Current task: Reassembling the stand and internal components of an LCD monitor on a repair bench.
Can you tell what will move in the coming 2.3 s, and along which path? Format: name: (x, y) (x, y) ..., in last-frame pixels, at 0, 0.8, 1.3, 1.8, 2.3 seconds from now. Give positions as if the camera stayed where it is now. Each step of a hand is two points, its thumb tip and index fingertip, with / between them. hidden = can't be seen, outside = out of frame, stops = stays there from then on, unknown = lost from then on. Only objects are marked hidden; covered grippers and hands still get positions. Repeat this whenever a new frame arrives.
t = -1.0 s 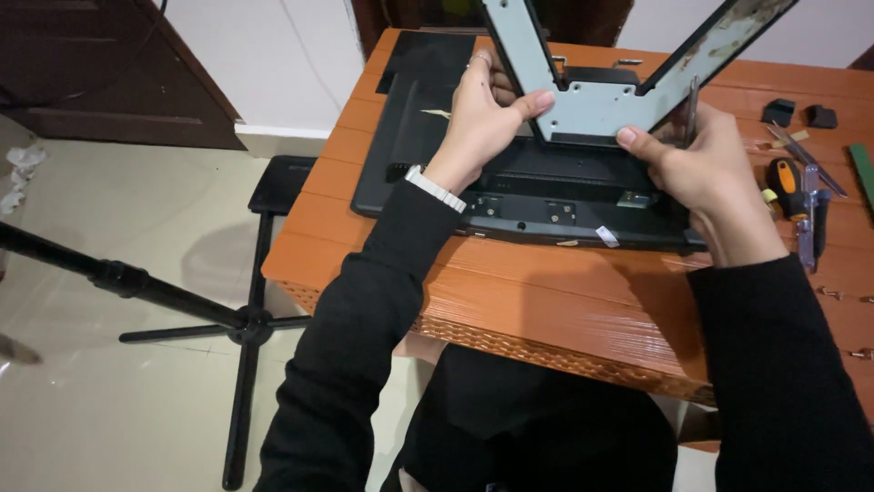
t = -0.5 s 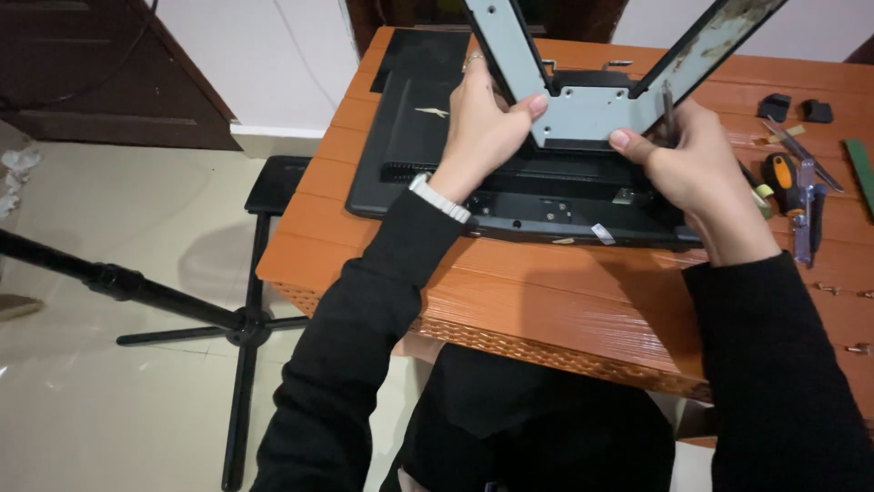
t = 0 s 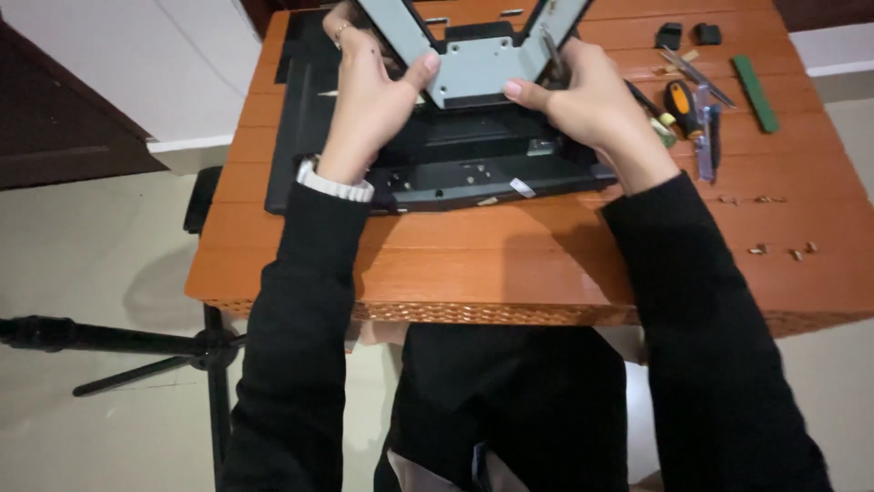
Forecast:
black-handled metal tool: (556, 63) (628, 34) outside outside outside
left hand: (432, 51)/(387, 36) outside/(338, 8) outside outside (457, 46)/outside
right hand: (508, 84)/(526, 61) (566, 44)/(600, 44) outside outside outside

